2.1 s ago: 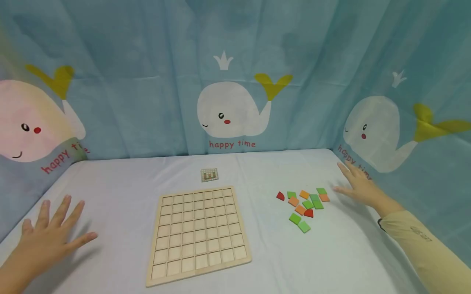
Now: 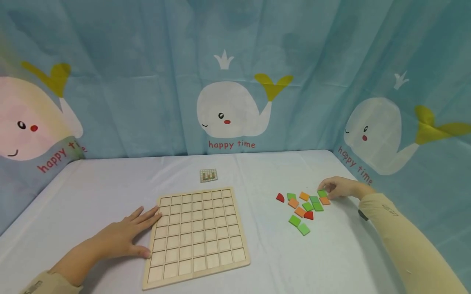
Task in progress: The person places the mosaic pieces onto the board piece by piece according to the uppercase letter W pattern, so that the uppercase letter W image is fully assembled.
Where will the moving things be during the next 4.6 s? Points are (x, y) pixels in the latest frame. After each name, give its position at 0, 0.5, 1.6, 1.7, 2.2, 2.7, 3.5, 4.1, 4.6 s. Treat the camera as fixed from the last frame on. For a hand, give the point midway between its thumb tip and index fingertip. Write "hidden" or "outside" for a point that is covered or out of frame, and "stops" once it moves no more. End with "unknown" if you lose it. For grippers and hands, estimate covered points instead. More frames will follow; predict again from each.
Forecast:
green square tile: (322, 194) (324, 193) (315, 181) (312, 181) (291, 184) (271, 189) (239, 205) (228, 210) (224, 210)
right hand: (321, 197) (322, 197) (312, 185) (308, 183) (288, 185) (268, 191) (235, 207) (223, 212) (218, 210)

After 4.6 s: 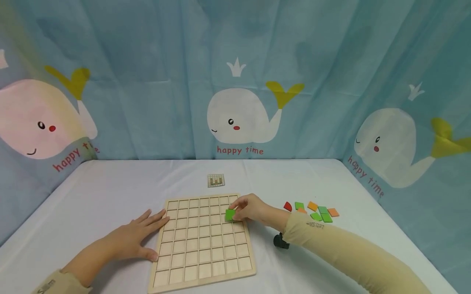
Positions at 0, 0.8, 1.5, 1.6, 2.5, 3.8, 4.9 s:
right hand: (225, 215) (221, 219) (231, 207) (236, 204) (279, 192) (308, 206) (310, 207)

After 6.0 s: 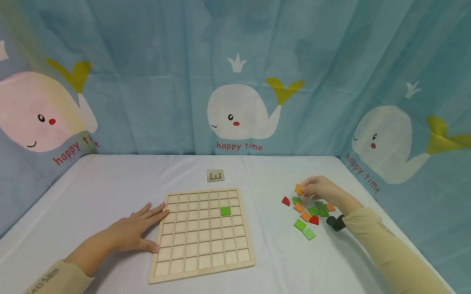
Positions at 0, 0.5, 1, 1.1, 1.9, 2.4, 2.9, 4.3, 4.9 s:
orange square tile: (300, 189) (285, 190) (270, 193) (267, 195) (244, 206) (232, 217) (227, 221) stops
right hand: (297, 191) (283, 190) (269, 193) (267, 194) (243, 205) (229, 216) (223, 219) (256, 196) (284, 188)

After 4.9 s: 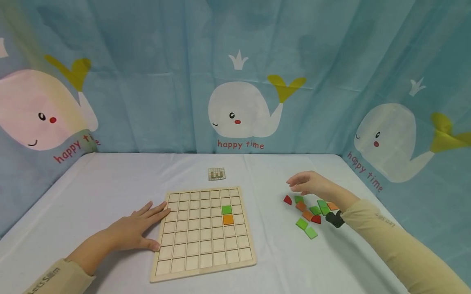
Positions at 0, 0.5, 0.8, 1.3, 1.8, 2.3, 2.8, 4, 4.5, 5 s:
green square tile: (299, 199) (299, 199) (299, 199) (299, 198) (298, 197) (297, 195) (297, 193) (285, 187) (275, 192) (266, 196)
right hand: (286, 187) (295, 198) (296, 201) (297, 201) (296, 200) (296, 199) (296, 197) (282, 190) (273, 196) (263, 202)

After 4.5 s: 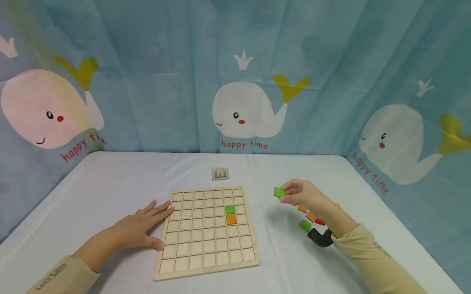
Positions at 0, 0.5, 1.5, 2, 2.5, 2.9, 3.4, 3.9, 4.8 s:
green square tile: (279, 193) (269, 197) (243, 222) (234, 230) stops
right hand: (276, 196) (266, 202) (239, 228) (231, 235) (229, 235) (228, 235) (228, 234) (241, 221) (270, 198)

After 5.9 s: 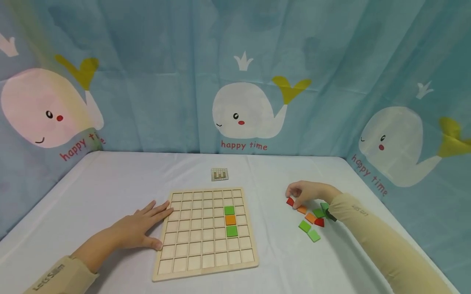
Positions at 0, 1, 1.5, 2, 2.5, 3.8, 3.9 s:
red quarter-circle tile: (291, 202) (291, 197) (284, 192) (274, 194) (266, 205) (238, 240) (236, 241)
right hand: (287, 205) (287, 200) (280, 193) (269, 195) (263, 206) (236, 241) (234, 243)

